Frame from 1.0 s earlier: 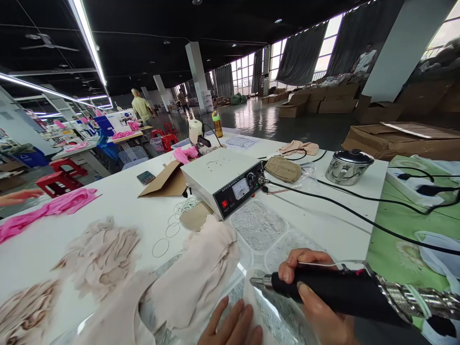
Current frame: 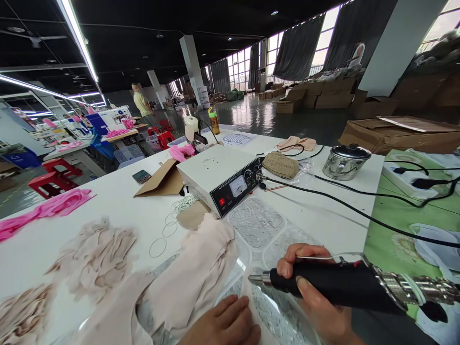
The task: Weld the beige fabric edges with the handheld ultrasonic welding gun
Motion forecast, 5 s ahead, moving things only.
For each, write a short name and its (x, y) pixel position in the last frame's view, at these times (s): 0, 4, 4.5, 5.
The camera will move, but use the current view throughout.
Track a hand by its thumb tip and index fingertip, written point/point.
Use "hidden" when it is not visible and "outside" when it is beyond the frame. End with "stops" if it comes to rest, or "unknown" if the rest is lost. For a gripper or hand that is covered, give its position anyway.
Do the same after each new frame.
left hand: (252, 338)/(257, 329) (262, 343)/(256, 334) stops

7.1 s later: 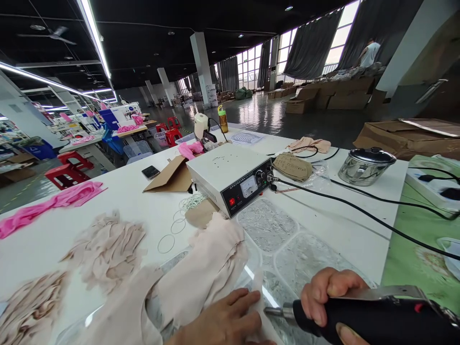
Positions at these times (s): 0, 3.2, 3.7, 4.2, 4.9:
black handheld ultrasonic welding gun: (372, 319) hidden hidden outside outside
beige fabric piece: (262, 314) outside stops
beige fabric piece: (204, 265) (191, 291) (202, 281) (197, 281) (186, 306)
left hand: outside/(277, 343) (194, 326)/(195, 306) (201, 293)/(199, 281) (206, 306)/(204, 296) outside

